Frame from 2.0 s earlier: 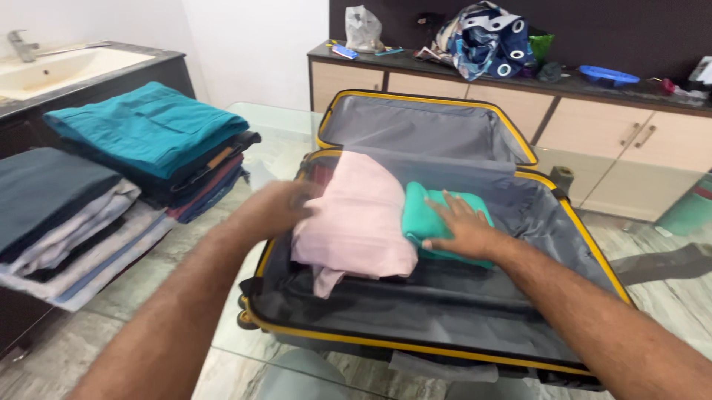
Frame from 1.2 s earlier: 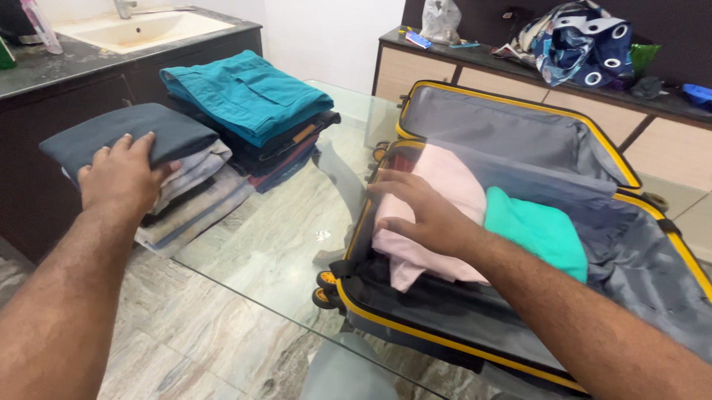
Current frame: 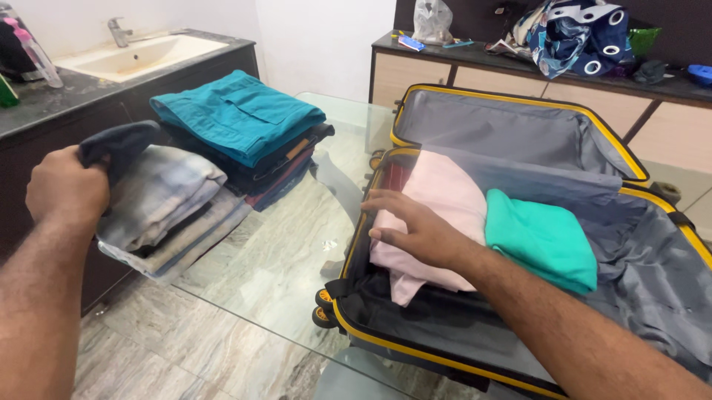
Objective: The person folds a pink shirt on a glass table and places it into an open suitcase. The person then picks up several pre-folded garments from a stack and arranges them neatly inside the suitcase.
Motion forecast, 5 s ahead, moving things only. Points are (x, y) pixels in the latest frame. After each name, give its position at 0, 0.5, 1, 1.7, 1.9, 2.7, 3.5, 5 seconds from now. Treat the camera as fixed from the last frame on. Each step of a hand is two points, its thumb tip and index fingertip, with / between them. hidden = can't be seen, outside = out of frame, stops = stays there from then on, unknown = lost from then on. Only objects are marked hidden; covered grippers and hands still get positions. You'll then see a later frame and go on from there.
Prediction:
dark slate-grey folded garment: (115, 147) (188, 109) (501, 200) (564, 202) (560, 239) (572, 242) (680, 162) (634, 243)
left hand: (104, 157)/(89, 157) (177, 105)/(172, 103) (466, 216)/(479, 189) (508, 194)/(515, 202) (515, 223)/(516, 218) (553, 251)/(561, 211) (536, 265)/(528, 216) (232, 194)/(189, 156)
right hand: (373, 237)/(363, 208) (393, 200)/(377, 190) (531, 166)/(476, 181) (600, 199)/(570, 193) (596, 239)/(574, 219) (557, 293)/(560, 223) (685, 210)/(680, 167) (509, 256)/(505, 207)

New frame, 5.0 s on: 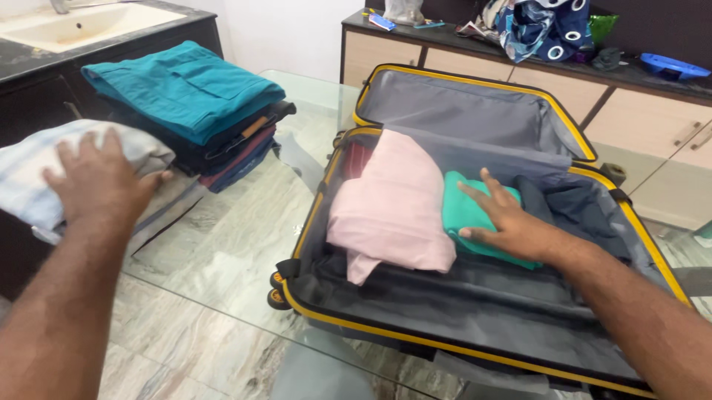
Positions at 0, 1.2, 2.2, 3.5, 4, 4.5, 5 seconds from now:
white and blue plaid shirt: (72, 167) hidden (511, 168) (476, 197) (478, 211) stops
olive green folded garment: hidden (119, 172) (119, 172) (119, 172) (103, 173) (106, 172) (117, 161)
right hand: (467, 236)/(464, 187) (427, 238)/(417, 193) (526, 171)/(494, 167) (463, 219)/(469, 185) (470, 217)/(468, 187) stops

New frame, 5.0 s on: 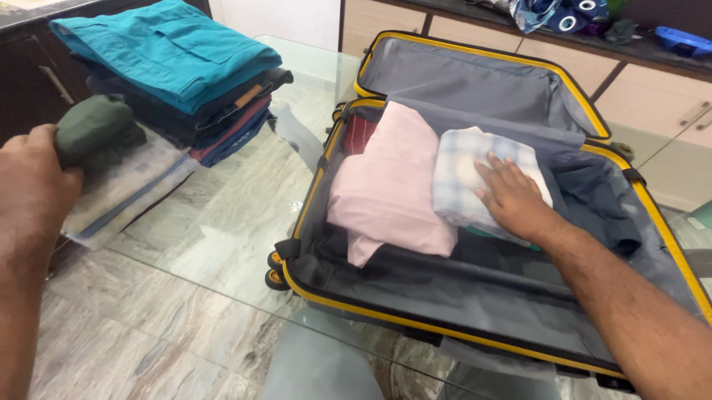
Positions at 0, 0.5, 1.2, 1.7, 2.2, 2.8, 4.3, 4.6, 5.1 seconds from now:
olive green folded garment: (98, 133) (129, 84) (525, 162) (595, 183) (581, 196) (586, 195) (580, 200) stops
cream patterned shirt: (128, 178) (128, 178) (128, 178) hidden hidden hidden (69, 170) (68, 165) (74, 155)
left hand: (75, 172)/(53, 144) (102, 141)/(74, 93) (473, 151)/(513, 132) (544, 191)/(581, 164) (529, 237)/(557, 189) (483, 233)/(492, 177) (125, 221)/(91, 184) (115, 212)/(97, 186) (56, 198)/(70, 172)
right hand: (479, 195)/(478, 165) (480, 200)/(477, 167) (593, 115)/(524, 129) (603, 210)/(610, 197) (554, 201)/(558, 164) (550, 204)/(554, 177) (394, 223)/(400, 185) stops

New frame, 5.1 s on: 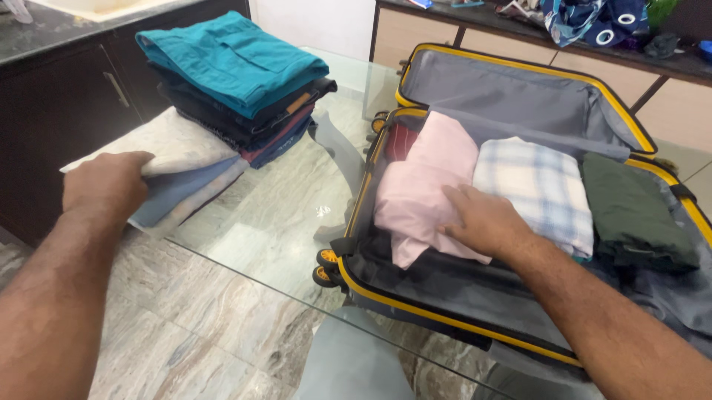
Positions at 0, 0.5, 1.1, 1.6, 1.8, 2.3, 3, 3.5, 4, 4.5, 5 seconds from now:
cream patterned shirt: (156, 147) (146, 163) (520, 184) (474, 152) (456, 162) (444, 171) (432, 175) stops
light blue folded shirt: (178, 189) (178, 189) (178, 189) (178, 189) (178, 189) (178, 189) (178, 189) (162, 167) (159, 159) (199, 138) (474, 110)
left hand: (141, 184)/(152, 162) (126, 115)/(145, 92) (446, 105)/(470, 66) (420, 129)/(411, 117) (417, 135)/(407, 102) (435, 183)/(450, 163) (334, 150)/(336, 141) (190, 196)/(177, 173) (167, 177)/(158, 175) (179, 109)/(167, 108) (414, 91)/(431, 96)
right hand: (442, 230)/(447, 188) (444, 214)/(439, 189) (524, 163)/(459, 168) (487, 163)/(479, 152) (474, 171)/(503, 139) (439, 186)/(454, 155) (443, 186)/(455, 154) (443, 188)/(452, 155) (445, 189)/(456, 156) (446, 189)/(455, 159) (508, 127)/(467, 136)

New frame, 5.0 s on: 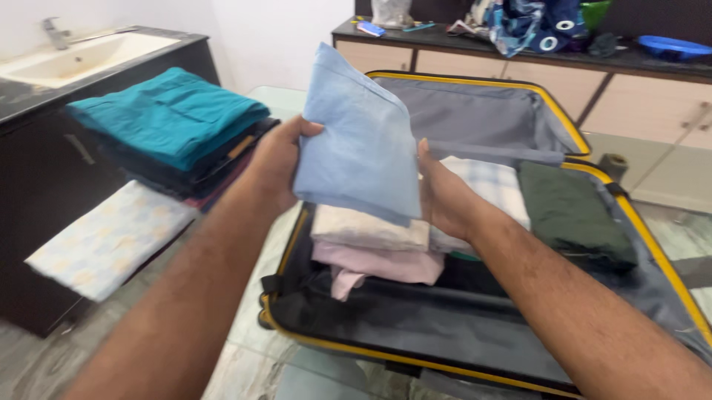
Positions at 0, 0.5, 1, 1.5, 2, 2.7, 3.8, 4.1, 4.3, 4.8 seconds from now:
light blue folded shirt: (358, 142) (459, 195) (464, 198) (460, 203) (464, 210) stops
white pastel floral shirt: (113, 239) (113, 239) (113, 239) (113, 239) (113, 239) (95, 235) (104, 240) (118, 233) (136, 224) (259, 161)
left hand: (316, 127)/(340, 128) (414, 170)/(405, 148) (443, 196)/(441, 150) (460, 227)/(451, 171) (416, 224)/(425, 197) (168, 247)/(150, 216) (101, 277)/(112, 259) (99, 267)/(107, 250) (92, 248)/(99, 231) (204, 141)/(214, 135)
right hand: (419, 147)/(390, 158) (481, 189)/(497, 168) (475, 190)/(487, 153) (449, 201)/(458, 166) (457, 205)/(447, 183) (382, 258)/(381, 205) (381, 264)/(380, 206) (383, 266)/(382, 209) (384, 266)/(382, 209) (365, 231)/(371, 193)

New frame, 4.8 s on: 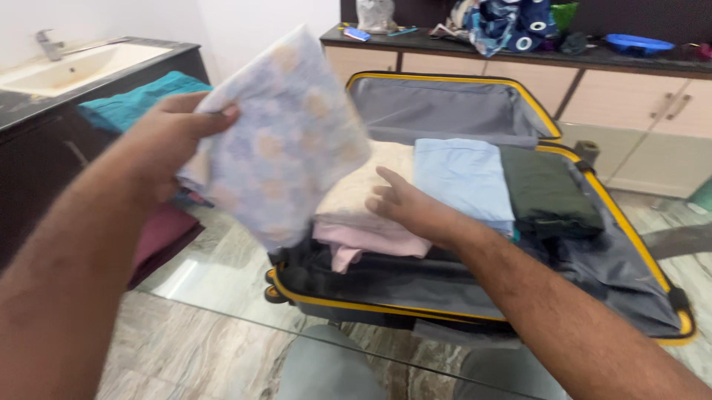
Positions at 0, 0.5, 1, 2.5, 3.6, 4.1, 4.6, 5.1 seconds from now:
white pastel floral shirt: (278, 139) (484, 181) (553, 184) (541, 189) stops
maroon folded garment: (165, 239) (165, 239) (165, 239) (165, 239) (133, 233) (168, 227) (317, 107) (372, 170)
left hand: (237, 114)/(242, 113) (449, 195)/(456, 142) (520, 196)/(519, 166) (452, 190)/(454, 161) (176, 250)/(142, 224) (151, 243)/(143, 230) (280, 129)/(285, 106) (351, 185)/(356, 165)
right hand: (375, 202)/(378, 171) (516, 157)/(516, 145) (571, 167)/(578, 149) (522, 178)/(531, 147) (413, 209)/(411, 180) (412, 211)/(410, 182) (419, 222)/(414, 185) (396, 214)/(400, 161)

